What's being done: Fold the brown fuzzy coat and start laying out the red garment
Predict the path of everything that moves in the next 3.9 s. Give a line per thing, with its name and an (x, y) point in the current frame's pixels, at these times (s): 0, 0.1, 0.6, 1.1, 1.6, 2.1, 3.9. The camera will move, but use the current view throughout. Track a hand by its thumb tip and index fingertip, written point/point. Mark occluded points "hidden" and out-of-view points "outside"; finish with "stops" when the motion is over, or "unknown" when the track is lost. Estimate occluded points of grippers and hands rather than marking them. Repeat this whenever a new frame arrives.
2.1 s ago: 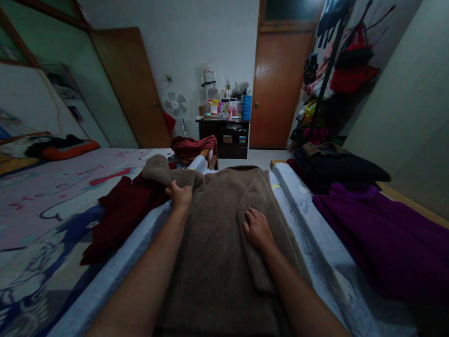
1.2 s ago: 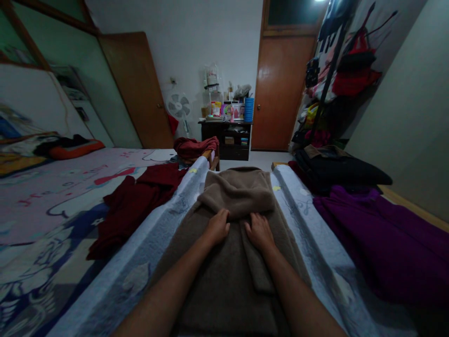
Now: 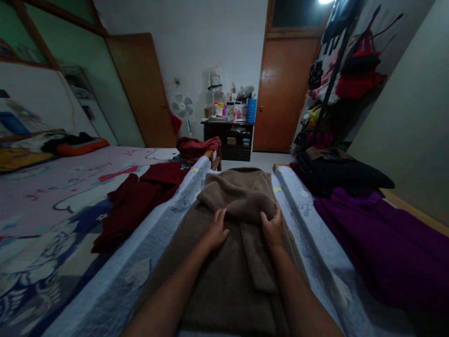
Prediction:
brown fuzzy coat: (236, 230) (236, 231) (231, 234) (232, 235) (234, 235) hidden (251, 231)
left hand: (227, 230)/(226, 210) (224, 236)/(224, 218) (222, 242)/(221, 226) stops

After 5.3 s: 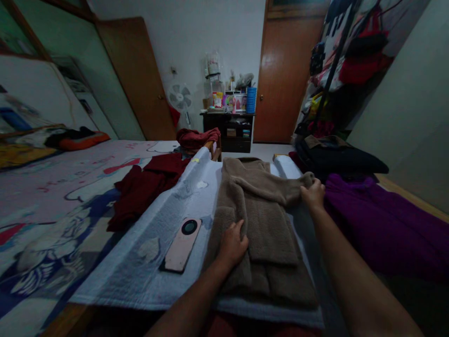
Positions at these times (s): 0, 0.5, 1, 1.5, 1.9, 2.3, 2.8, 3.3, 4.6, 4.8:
left hand: (244, 237)/(243, 221) (244, 236)/(244, 220) (250, 239)/(252, 228) (244, 239)/(248, 225) (250, 239)/(253, 228) (247, 239)/(251, 229) (244, 231)/(252, 217) (243, 242)/(249, 229) (236, 226)/(232, 211) (236, 226)/(232, 211)
right hand: (302, 187)/(310, 179) (260, 231)/(261, 217) (272, 237)/(271, 221) (251, 240)/(246, 223) (280, 239)/(281, 239) (263, 245)/(258, 230) (258, 247)/(255, 231) (259, 233)/(254, 227) (245, 214)/(247, 206) (242, 222)/(247, 205)

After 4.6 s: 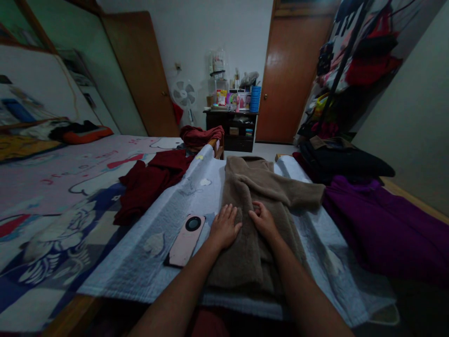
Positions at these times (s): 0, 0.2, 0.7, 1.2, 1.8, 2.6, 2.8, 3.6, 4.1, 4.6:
left hand: (240, 224)/(236, 208) (240, 223)/(236, 209) (235, 216)/(235, 209) (237, 221)/(242, 211) (242, 214)/(242, 207) (238, 205)/(239, 207) (237, 205)/(238, 206) (237, 207)/(241, 205) (237, 207)/(240, 206) (235, 214)/(240, 208)
right hand: (249, 212)/(251, 204) (246, 220)/(251, 203) (250, 242)/(251, 215) (255, 239)/(252, 218) stops

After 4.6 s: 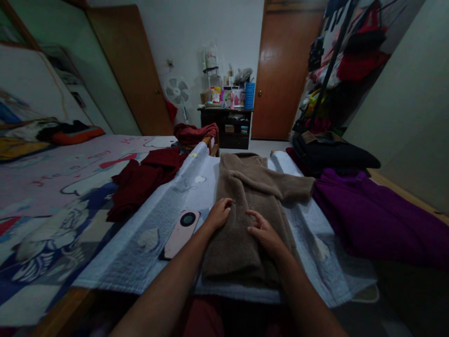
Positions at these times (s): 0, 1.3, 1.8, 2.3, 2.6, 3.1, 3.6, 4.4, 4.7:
left hand: (228, 209)/(233, 203) (244, 227)/(237, 214) (244, 232)/(245, 216) (243, 233)/(245, 217) (244, 233)/(245, 217) (246, 234)/(248, 218) (246, 238)/(243, 220) (233, 220)/(230, 206) (239, 236)/(236, 220)
right hand: (247, 230)/(246, 213) (249, 252)/(247, 226) (280, 230)/(281, 218) (249, 235)/(246, 217) (251, 233)/(247, 216) (268, 229)/(265, 215) (246, 212)/(241, 202) (242, 210)/(241, 200) (241, 212)/(241, 201)

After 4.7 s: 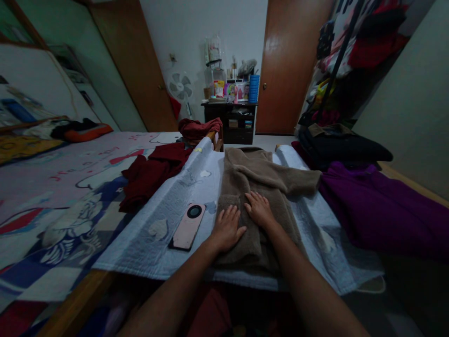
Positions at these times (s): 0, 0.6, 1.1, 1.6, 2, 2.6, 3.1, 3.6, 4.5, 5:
left hand: (244, 228)/(241, 212) (237, 220)/(243, 212) (245, 227)/(243, 213) (245, 228)/(244, 213) (240, 220)/(242, 208) (236, 190)/(237, 186) (232, 175)/(236, 172) (233, 165)/(233, 163) (241, 170)/(242, 163) (241, 166)/(236, 157)
right hand: (246, 205)/(246, 195) (253, 243)/(245, 223) (254, 242)/(246, 226) (248, 235)/(244, 217) (251, 238)/(247, 218) (257, 236)/(249, 219) (272, 178)/(269, 173) (281, 171)/(283, 170) (257, 163)/(256, 160) (247, 170)/(247, 168)

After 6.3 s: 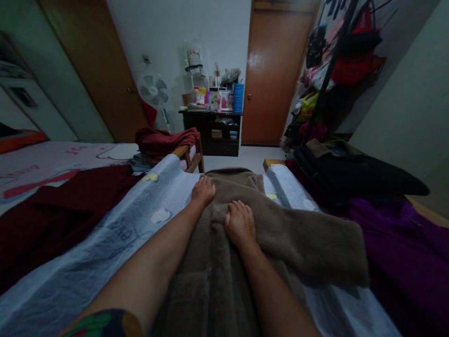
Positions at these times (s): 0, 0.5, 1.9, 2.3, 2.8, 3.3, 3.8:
left hand: (213, 186)/(211, 182) (213, 186)/(211, 182) (210, 194)/(213, 189) (217, 197)/(212, 194) (206, 205)/(206, 197) (213, 207)/(213, 201) (221, 212)/(225, 208)
right hand: (229, 213)/(228, 206) (229, 212)/(228, 206) (232, 213)/(228, 205) (233, 213)/(229, 205) (228, 211)/(228, 208) (237, 217)/(230, 209) (240, 208)/(237, 203)

